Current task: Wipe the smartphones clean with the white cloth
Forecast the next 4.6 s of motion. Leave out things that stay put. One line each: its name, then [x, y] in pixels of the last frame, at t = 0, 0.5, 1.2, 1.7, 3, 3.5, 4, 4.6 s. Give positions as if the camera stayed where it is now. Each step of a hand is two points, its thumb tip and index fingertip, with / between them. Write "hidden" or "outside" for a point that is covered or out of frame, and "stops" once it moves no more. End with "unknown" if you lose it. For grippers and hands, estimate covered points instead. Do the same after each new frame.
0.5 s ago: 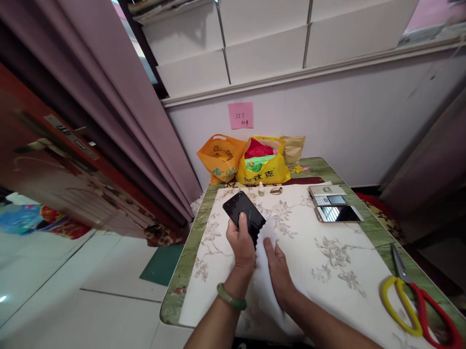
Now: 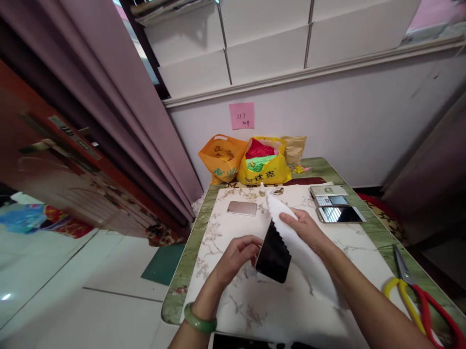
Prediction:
white cloth: [302, 250] [273, 263] [287, 278] [273, 273] [298, 236] [267, 285] [275, 270] [262, 280]
black-faced smartphone with white back: [274, 254] [259, 230] [250, 277] [252, 232] [250, 243] hidden hidden [248, 222]
left hand: [259, 248]/[267, 255] [256, 223]/[252, 238] [262, 254]/[251, 265] [259, 235]/[260, 240] [236, 234]/[251, 225] unknown
right hand: [281, 216]/[277, 220] [270, 224]/[263, 229] [265, 243]/[267, 248] [277, 231]/[271, 233] [318, 236]/[292, 226] [259, 255]/[257, 235] [261, 229]/[259, 223] [268, 249]/[259, 245]

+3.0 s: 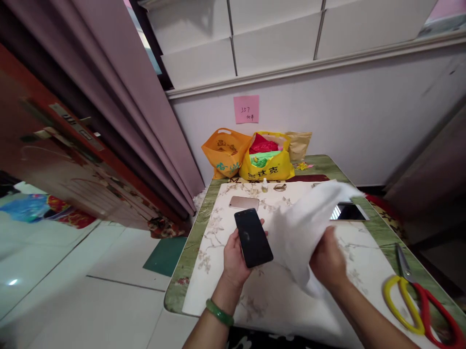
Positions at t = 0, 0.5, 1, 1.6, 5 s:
white cloth: [302, 231] [269, 278] [277, 263] [265, 272] [250, 240]
black-faced smartphone with white back: [253, 237] hidden hidden [251, 216] [262, 271]
right hand: [323, 231]/[297, 220] [262, 249]/[260, 229] [265, 223]/[262, 217] [271, 243]/[261, 239] [251, 261]/[247, 233]

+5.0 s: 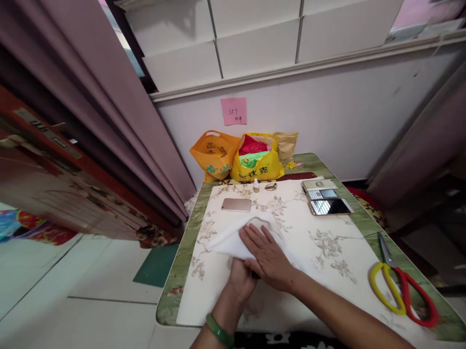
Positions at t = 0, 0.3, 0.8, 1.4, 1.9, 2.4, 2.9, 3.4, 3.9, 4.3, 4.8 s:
white cloth: [244, 242] [284, 255] [279, 269] [279, 269] [279, 269] [279, 269] [279, 269] [279, 269] [279, 269] [279, 269] [247, 281]
black-faced smartphone with white back: [256, 272] [260, 257] [247, 244] [331, 206] [330, 204] [313, 202] [336, 210] [330, 205] [331, 208] stops
left hand: [245, 239]/[251, 230] [251, 248]/[260, 245] [239, 235]/[246, 235] [252, 226]/[253, 227] [237, 229]/[237, 229] [279, 200]/[293, 213] [324, 210]/[313, 202] [317, 201]/[309, 195] [261, 201]/[259, 187] [239, 216]/[241, 201] [239, 220]/[235, 211]
right hand: [245, 264]/[240, 236] [271, 218]/[266, 211] [279, 224]/[269, 229] [347, 206]/[352, 213] [346, 204]/[350, 209] [332, 201]/[330, 197] [363, 211]/[354, 198] [347, 207]/[348, 201] [331, 220]/[327, 216] [263, 287]/[257, 247] [256, 311]/[249, 279]

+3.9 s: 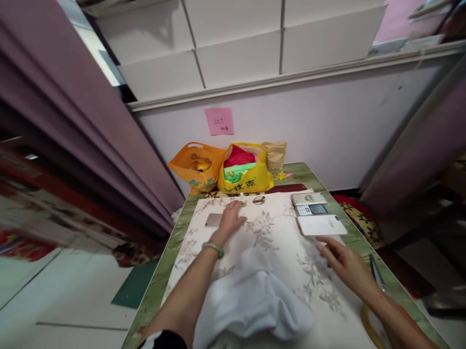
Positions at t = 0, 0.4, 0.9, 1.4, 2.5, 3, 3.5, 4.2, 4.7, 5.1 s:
white cloth: [253, 305] [253, 305] [224, 322] [231, 338] stops
rose-gold smartphone with white front: [216, 220] [225, 226] [216, 233] [213, 253] [220, 254] stops
small spray bottle: [242, 200] [242, 200] [242, 200] [242, 200] [238, 248] [237, 250] [232, 256] [230, 248] [249, 211] [241, 203]
left hand: [246, 220]/[244, 204] [222, 237]/[226, 219] [218, 246]/[216, 233] [206, 248]/[219, 240] [212, 249]/[225, 244] [211, 249]/[224, 247] [213, 249]/[227, 248] [212, 249]/[227, 245] [213, 247]/[227, 240] [212, 248]/[226, 241]
right hand: [319, 249]/[315, 241] [240, 334]/[236, 280] outside/[226, 321] [240, 210]/[244, 203] [229, 256]/[229, 242] [229, 258]/[228, 244] [227, 264]/[223, 249] [226, 260]/[224, 243] [245, 218]/[248, 210] [241, 207]/[242, 201]

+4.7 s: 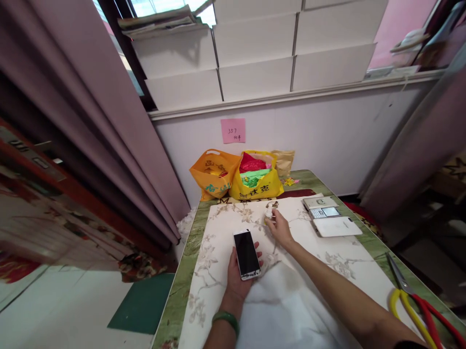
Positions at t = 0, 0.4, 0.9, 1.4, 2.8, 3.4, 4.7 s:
white cloth: [284, 312] [284, 312] [284, 312] [304, 342] [312, 300] [310, 305] [310, 309]
rose-gold smartphone with white front: [247, 254] [245, 254] [247, 254] [239, 255] [256, 260] [262, 263] [255, 271]
small spray bottle: [269, 212] [258, 206] stops
left hand: [239, 248]/[250, 241] [238, 249]/[249, 242] [238, 248]/[250, 242] [226, 253]/[241, 239] [242, 251]/[259, 247] [248, 251]/[264, 248] [243, 258]/[261, 252]
right hand: [267, 219]/[268, 211] [258, 210]/[259, 204] [268, 238]/[271, 240] [303, 284]/[296, 275] [291, 271]/[286, 254] [276, 267]/[259, 258] [278, 233]/[270, 242]

